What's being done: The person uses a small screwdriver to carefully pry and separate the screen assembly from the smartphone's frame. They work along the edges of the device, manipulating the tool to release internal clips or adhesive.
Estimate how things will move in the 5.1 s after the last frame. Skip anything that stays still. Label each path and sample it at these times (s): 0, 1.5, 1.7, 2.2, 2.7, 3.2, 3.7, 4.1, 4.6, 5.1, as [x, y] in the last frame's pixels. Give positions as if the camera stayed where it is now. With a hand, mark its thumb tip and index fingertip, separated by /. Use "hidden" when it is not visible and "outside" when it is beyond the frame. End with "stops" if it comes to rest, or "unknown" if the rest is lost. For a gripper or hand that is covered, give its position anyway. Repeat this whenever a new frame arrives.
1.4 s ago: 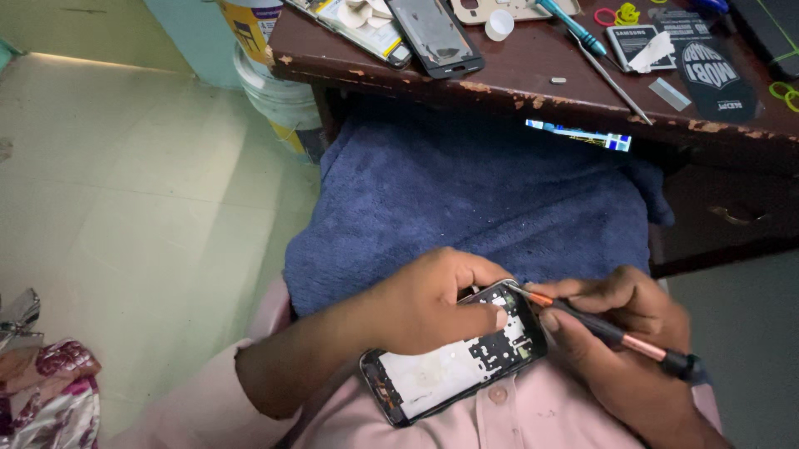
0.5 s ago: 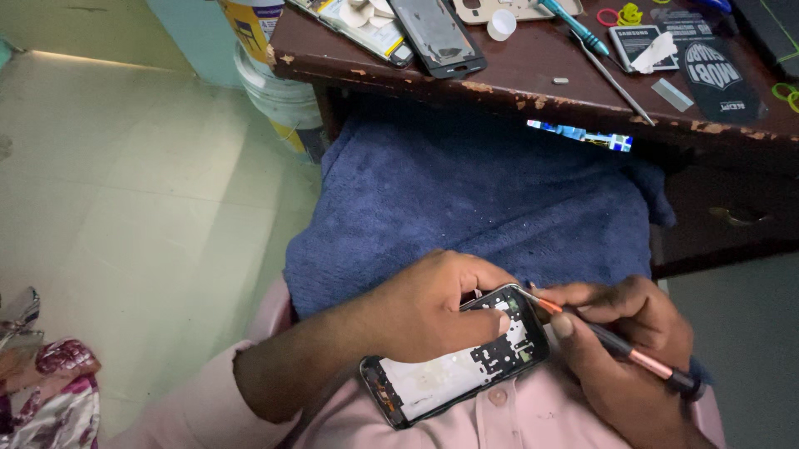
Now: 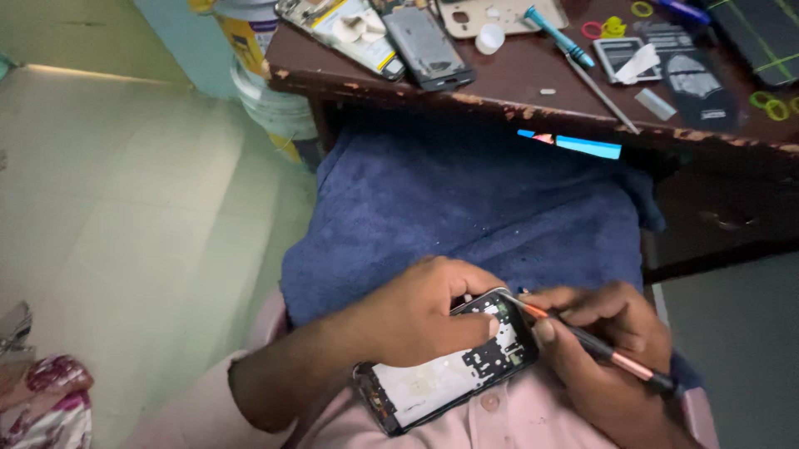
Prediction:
smartphone frame with white and black interior: [447, 362] [417, 297] [432, 304] [497, 290] [505, 325] [502, 331] [499, 335] stops
orange and black screwdriver: [594, 345] [699, 94] stops
small metal razor blade: [655, 104] [647, 120] [626, 147] [556, 235] [509, 265] [497, 261] [487, 276] [491, 273] [499, 269] [492, 276]
left hand: [492, 328]/[514, 318] [410, 204]/[444, 224] [408, 210]/[473, 232] [440, 190]/[494, 195] [445, 214]/[529, 239] [450, 218]/[543, 241] [455, 222]/[549, 240] stops
right hand: [548, 321]/[569, 321] [652, 157]/[663, 134] [658, 151]/[668, 160] [564, 260]/[566, 233] [525, 280]/[525, 256] [510, 271]/[517, 253] [498, 280]/[504, 265] [500, 279]/[509, 263] [507, 276]/[514, 264] [500, 284]/[508, 269]

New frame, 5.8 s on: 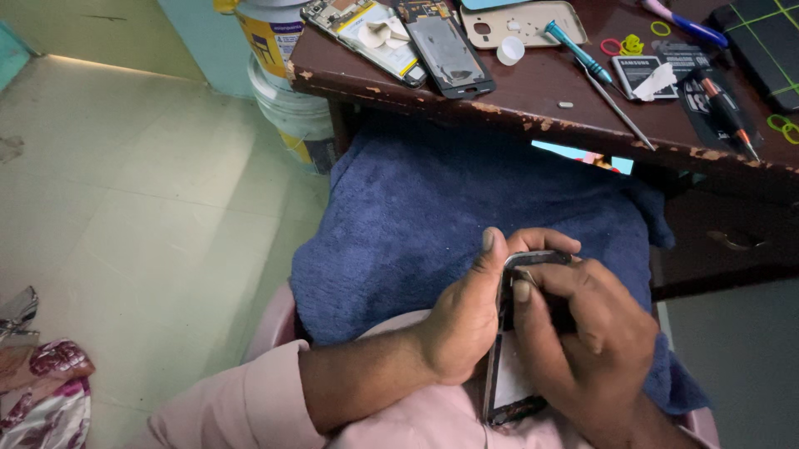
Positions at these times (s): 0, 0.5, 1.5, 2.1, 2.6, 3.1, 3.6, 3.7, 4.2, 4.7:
left hand: [483, 227]/[574, 254] [485, 228]/[575, 255] [485, 229]/[576, 258] [486, 232]/[577, 258] [493, 230]/[582, 261] stops
right hand: [523, 283]/[527, 274] [529, 277]/[534, 266] [527, 283]/[532, 270] [532, 278]/[539, 272] [521, 290]/[532, 276] [525, 292]/[539, 281] [531, 286]/[542, 280] [531, 285]/[545, 281] [529, 287]/[536, 271] [529, 285]/[535, 270]

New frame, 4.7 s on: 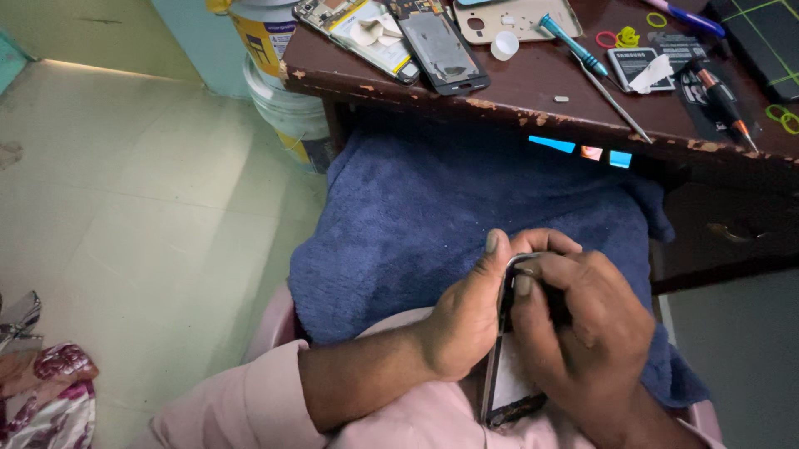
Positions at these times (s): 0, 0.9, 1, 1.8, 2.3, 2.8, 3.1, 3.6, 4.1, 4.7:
smartphone frame with white and black interior: [514, 340] [515, 341] [515, 341] [517, 339] [471, 320] [480, 375] [472, 390] [484, 398] [488, 386] [487, 376]
orange and black screwdriver: [723, 102] [723, 102] [723, 102] [723, 102] [723, 102] [712, 94] [711, 89] [714, 231] [598, 322] [613, 309]
small metal razor blade: [523, 272] [523, 275] [520, 280] [528, 278] [698, 172] [717, 141] [729, 120] [750, 84] stops
left hand: [491, 230]/[577, 261] [492, 230]/[576, 257] [490, 228]/[577, 258] [489, 224]/[575, 253] [496, 229]/[535, 244] [526, 320]/[533, 309] [525, 345]/[523, 339] [536, 359]/[522, 351] [544, 334]/[536, 320] [535, 339]/[528, 309]
right hand: [525, 281]/[532, 266] [524, 281]/[531, 270] [521, 287]/[529, 275] [529, 286]/[531, 273] [684, 199]/[707, 182] [728, 91]/[742, 84] [717, 99]/[739, 88] [701, 216]/[705, 231] [556, 361]/[557, 297] [564, 351]/[574, 287]

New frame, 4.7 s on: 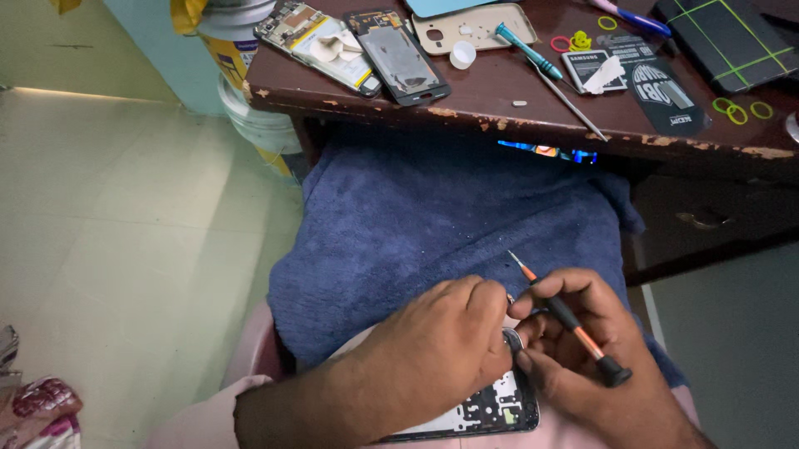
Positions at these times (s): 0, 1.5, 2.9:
smartphone frame with white and black interior: [452, 392] [439, 293] [405, 284]
orange and black screwdriver: [567, 318] [603, 315] [544, 391]
left hand: [497, 352]/[490, 322] [491, 348]/[511, 270] [414, 312]/[462, 265]
right hand: [530, 360]/[536, 295] [559, 318]/[584, 280] [507, 358]/[530, 363]

